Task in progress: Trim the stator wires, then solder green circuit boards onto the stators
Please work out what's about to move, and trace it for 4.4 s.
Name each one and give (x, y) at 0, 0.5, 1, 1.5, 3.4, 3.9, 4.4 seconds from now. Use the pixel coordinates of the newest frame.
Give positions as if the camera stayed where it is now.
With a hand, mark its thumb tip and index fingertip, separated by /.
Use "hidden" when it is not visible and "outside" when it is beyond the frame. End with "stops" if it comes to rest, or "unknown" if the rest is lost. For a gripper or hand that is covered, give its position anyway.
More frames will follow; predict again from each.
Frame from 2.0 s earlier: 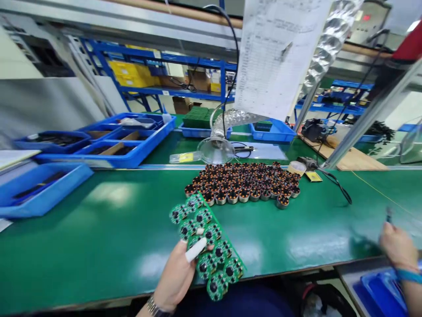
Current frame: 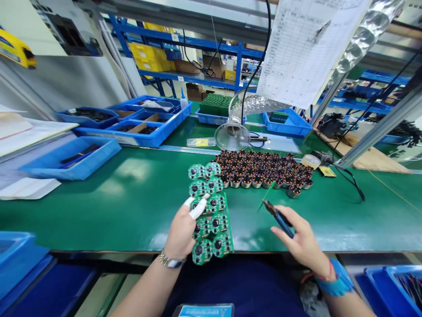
green circuit board panel: (210, 211) (214, 207) (218, 211) (193, 208) hidden hidden (236, 217)
blue-handled cutting pliers: (280, 218) (264, 218) (260, 235) (270, 209) (345, 219) stops
thin green board edge strip: (267, 195) (264, 203) (261, 210) (261, 210) (257, 211) (314, 229) hidden
left hand: (209, 200)/(208, 191) (211, 198)/(209, 188) (216, 202)/(218, 195) (185, 198)/(187, 192) unknown
right hand: (274, 227)/(272, 208) (266, 232)/(263, 211) (258, 256)/(249, 238) (274, 217)/(273, 204) (259, 214)/(256, 216) (318, 251)/(309, 246) (314, 286)/(313, 287)

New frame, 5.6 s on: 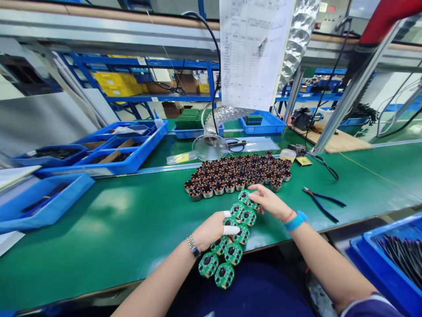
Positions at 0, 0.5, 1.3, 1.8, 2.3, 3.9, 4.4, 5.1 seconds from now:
green circuit board panel: (231, 236) (230, 231) (235, 217) (231, 220) (228, 218) hidden hidden hidden
soldering iron: (318, 159) (318, 159) (318, 159) (318, 159) (318, 159) (300, 189) (234, 230) (244, 235)
copper-wound stator: hidden hidden hidden hidden (195, 195) (191, 196) (186, 236) (202, 240)
round green circuit board: hidden hidden hidden hidden hidden (230, 228) (232, 228) (237, 240)
left hand: (243, 231)/(246, 221) (244, 221)/(245, 213) (239, 225)/(242, 216) (238, 224)/(240, 214) (236, 222)/(237, 212) (202, 197)/(192, 190) (193, 246)/(182, 227) (209, 252)/(202, 231)
right hand: (248, 198)/(247, 198) (252, 197)/(255, 198) (251, 193)/(252, 196) (238, 205)/(240, 203) (228, 212)/(234, 211) (280, 185)/(282, 178) (230, 236)/(222, 229) (237, 249)/(231, 238)

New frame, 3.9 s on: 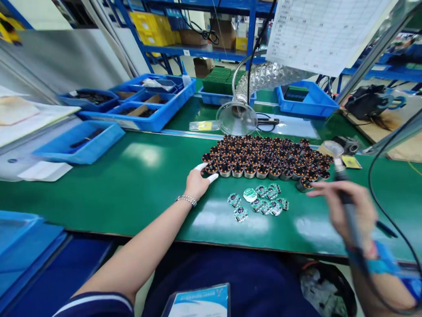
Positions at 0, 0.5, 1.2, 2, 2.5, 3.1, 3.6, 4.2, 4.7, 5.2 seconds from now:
soldering iron: (347, 204) (243, 222) (252, 232) (235, 228) (231, 228) (221, 228) (249, 250) (249, 252) (247, 253) (230, 230)
copper-wound stator: (207, 172) (195, 215) (211, 226) (214, 230) (212, 231) (206, 232) (211, 231) stops
round green circuit board: (241, 214) (243, 215) (245, 229) (230, 222) (227, 225) (224, 225) (231, 224) stops
left hand: (218, 174)/(209, 165) (201, 224)/(194, 201) (216, 235)/(212, 212) (213, 250)/(222, 242) (212, 229)/(216, 228) (216, 225)/(216, 226) stops
right hand: (320, 192)/(326, 184) (241, 226)/(233, 217) (245, 242)/(241, 230) (225, 235)/(225, 218) (222, 241)/(220, 224) (218, 224)/(211, 224) (234, 241)/(223, 225) (233, 246)/(221, 236) (233, 248)/(220, 238) (221, 239)/(218, 217)

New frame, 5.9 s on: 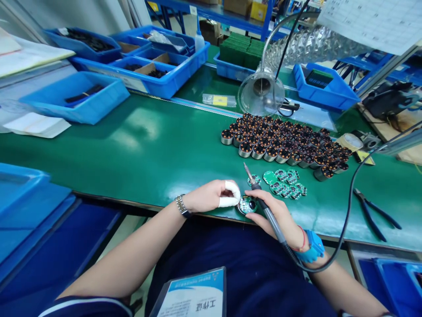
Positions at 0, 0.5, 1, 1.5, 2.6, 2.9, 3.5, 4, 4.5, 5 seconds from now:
soldering iron: (266, 208) (284, 221) (294, 246) (297, 240) (261, 219) (269, 221) (296, 235) (298, 236) (273, 190) (264, 196)
copper-wound stator: (246, 207) (247, 207) (246, 207) (245, 207) (243, 213) (245, 210) (245, 209) (245, 209) (246, 210) (194, 152)
round green circuit board: (247, 205) (247, 204) (247, 204) (246, 204) (244, 211) (246, 207) (246, 206) (246, 207) (247, 207) (194, 147)
round green circuit board: (254, 181) (254, 181) (254, 181) (254, 181) (254, 181) (254, 181) (254, 181) (254, 181) (254, 181) (257, 195)
left hand: (240, 204)/(240, 205) (233, 205)/(238, 208) (233, 205)/(238, 208) (232, 205)/(238, 208) (243, 214)/(240, 216) (242, 212)/(240, 214) (241, 210)/(239, 213) (241, 211)/(239, 214) (246, 220)/(235, 190) (202, 160)/(183, 129)
right hand: (250, 215)/(248, 194) (266, 216)/(261, 201) (271, 238)/(260, 226) (277, 232)/(268, 218) (249, 214)/(239, 208) (255, 215)/(247, 209) (274, 229)/(262, 221) (278, 230)/(265, 220) (267, 190)/(256, 179) (257, 202)/(254, 187)

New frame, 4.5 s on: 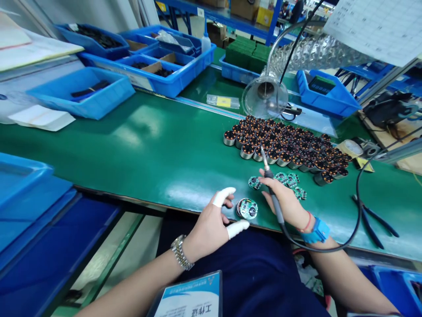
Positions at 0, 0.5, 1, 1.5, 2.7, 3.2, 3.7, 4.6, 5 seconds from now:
soldering iron: (274, 192) (265, 198) (270, 207) (287, 210) (277, 209) (277, 209) (268, 214) (303, 237) (303, 237)
copper-wound stator: (247, 210) (196, 151) (173, 122) stops
round green circuit board: (248, 208) (196, 146) (172, 117) stops
copper-wound stator: (229, 138) (229, 138) (227, 138) (229, 179) (258, 209) (257, 208) stops
round green circuit board: (255, 182) (257, 196) (258, 206) (269, 204) (258, 207) stops
left hand: (246, 221)/(236, 190) (204, 159)/(187, 128) (232, 144)/(226, 127) (232, 191)/(231, 172) (246, 211)/(248, 206) (250, 208)/(249, 207) (252, 207)/(249, 207) (248, 204)/(247, 205) (247, 204)/(247, 204)
right hand: (267, 191)/(258, 180) (257, 203)/(255, 188) (263, 215)/(258, 199) (270, 214)/(275, 197) (262, 219)/(263, 198) (263, 219)/(263, 197) (258, 209)/(249, 201) (280, 229)/(271, 219) (279, 229)/(269, 219)

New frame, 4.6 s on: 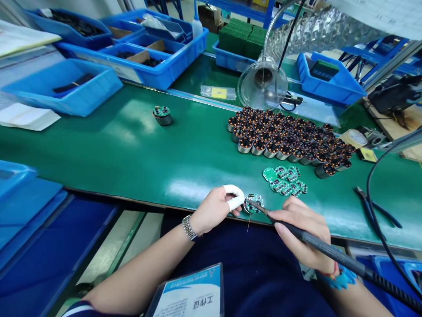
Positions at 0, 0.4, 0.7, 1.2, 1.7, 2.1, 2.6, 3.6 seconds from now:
soldering iron: (303, 236) (303, 236) (304, 228) (277, 212) (277, 212) (277, 212) (303, 242) (299, 229)
right hand: (279, 227)/(269, 218) (278, 227)/(267, 218) (282, 220)/(277, 205) (259, 213)/(257, 194) (259, 213)/(256, 194) (259, 213)/(256, 194) (279, 228)/(275, 210) (277, 218)/(269, 205)

